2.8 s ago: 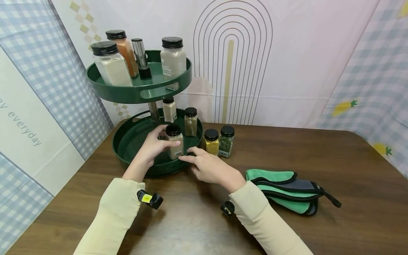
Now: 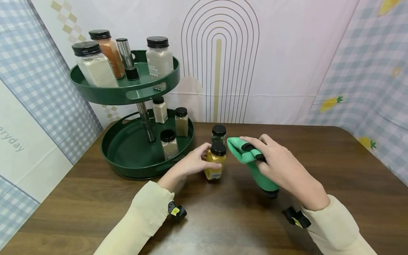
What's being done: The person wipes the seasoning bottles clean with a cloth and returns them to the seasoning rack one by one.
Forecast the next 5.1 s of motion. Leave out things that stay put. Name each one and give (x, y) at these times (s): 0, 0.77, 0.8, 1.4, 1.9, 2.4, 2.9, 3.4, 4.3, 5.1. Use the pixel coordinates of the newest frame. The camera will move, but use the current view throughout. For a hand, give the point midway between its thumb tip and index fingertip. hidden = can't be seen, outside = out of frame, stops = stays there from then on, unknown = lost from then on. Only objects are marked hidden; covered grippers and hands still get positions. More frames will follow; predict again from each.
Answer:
yellow spice jar with black lid: (215, 161) (223, 180) (223, 180) (221, 185) (223, 180) (224, 179) (223, 181) (225, 179) (223, 183) (227, 180)
green cleaning cloth: (252, 164) (253, 175) (253, 175) (246, 178) (253, 175) (255, 169) (246, 173) (257, 173) (249, 180) (261, 173)
left hand: (221, 158) (230, 179) stops
right hand: (249, 147) (248, 164) (249, 164) (243, 165) (245, 162) (250, 158) (242, 163) (253, 163) (253, 175) (260, 167)

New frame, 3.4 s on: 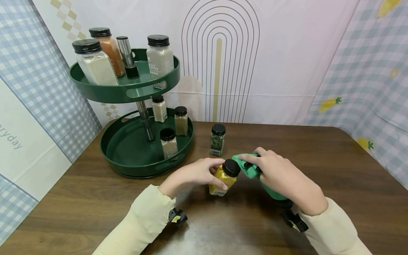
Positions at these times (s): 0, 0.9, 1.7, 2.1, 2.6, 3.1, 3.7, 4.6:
yellow spice jar with black lid: (224, 178) (222, 182) (226, 179) (223, 184) (226, 180) (221, 187) (228, 182) (225, 180)
green cleaning cloth: (256, 172) (248, 179) (260, 172) (249, 176) (261, 176) (238, 175) (254, 177) (264, 196)
right hand: (252, 163) (252, 175) (259, 166) (246, 168) (257, 166) (240, 171) (246, 161) (250, 183)

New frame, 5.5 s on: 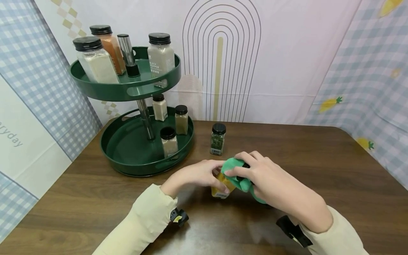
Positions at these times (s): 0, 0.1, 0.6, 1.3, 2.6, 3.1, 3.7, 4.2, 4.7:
yellow spice jar with black lid: (222, 184) (223, 184) (226, 180) (222, 183) (225, 181) (224, 181) (221, 174) stops
green cleaning cloth: (242, 178) (243, 179) (261, 184) (249, 183) (255, 183) (254, 183) (263, 179) (253, 182) (247, 184)
left hand: (233, 181) (233, 182) (232, 182) (232, 180) (231, 180) (231, 181) (225, 170) (220, 160) (223, 163)
right hand: (240, 174) (243, 177) (258, 180) (240, 171) (247, 167) (248, 165) (260, 159) (245, 161) (239, 166)

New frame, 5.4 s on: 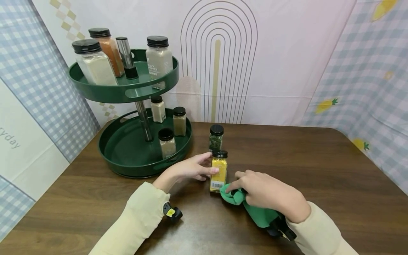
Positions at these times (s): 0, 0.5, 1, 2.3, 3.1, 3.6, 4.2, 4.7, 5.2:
green cleaning cloth: (252, 206) (249, 178) (242, 180) (241, 202) (237, 182) (238, 199) (241, 175) (245, 192) (248, 185)
left hand: (221, 164) (220, 161) (218, 156) (211, 158) (216, 158) (214, 157) (217, 162) (217, 161) (217, 158)
right hand: (240, 192) (242, 164) (235, 166) (231, 192) (232, 174) (233, 194) (236, 166) (239, 185) (242, 175)

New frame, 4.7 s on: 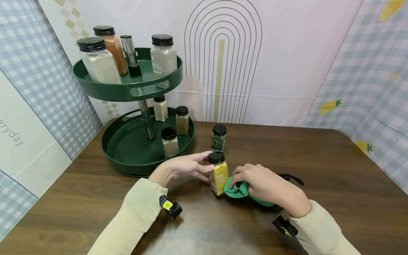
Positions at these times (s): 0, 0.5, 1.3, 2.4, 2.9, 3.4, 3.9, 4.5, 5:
green cleaning cloth: (247, 193) (250, 186) (246, 178) (251, 179) (247, 179) (247, 192) (251, 206) (246, 177) (245, 188)
right hand: (242, 185) (245, 175) (239, 166) (245, 169) (239, 167) (240, 183) (241, 198) (239, 164) (237, 176)

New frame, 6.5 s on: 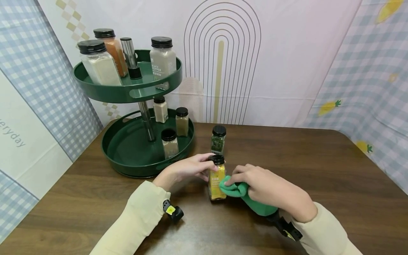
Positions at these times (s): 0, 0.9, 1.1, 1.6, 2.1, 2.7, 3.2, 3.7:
green cleaning cloth: (247, 196) (249, 207) (249, 206) (250, 176) (239, 180) (239, 188) (239, 205) (243, 203)
left hand: (221, 164) (221, 163) (221, 162) (222, 158) stops
right hand: (239, 184) (241, 196) (241, 194) (245, 161) (234, 168) (232, 174) (230, 192) (233, 189)

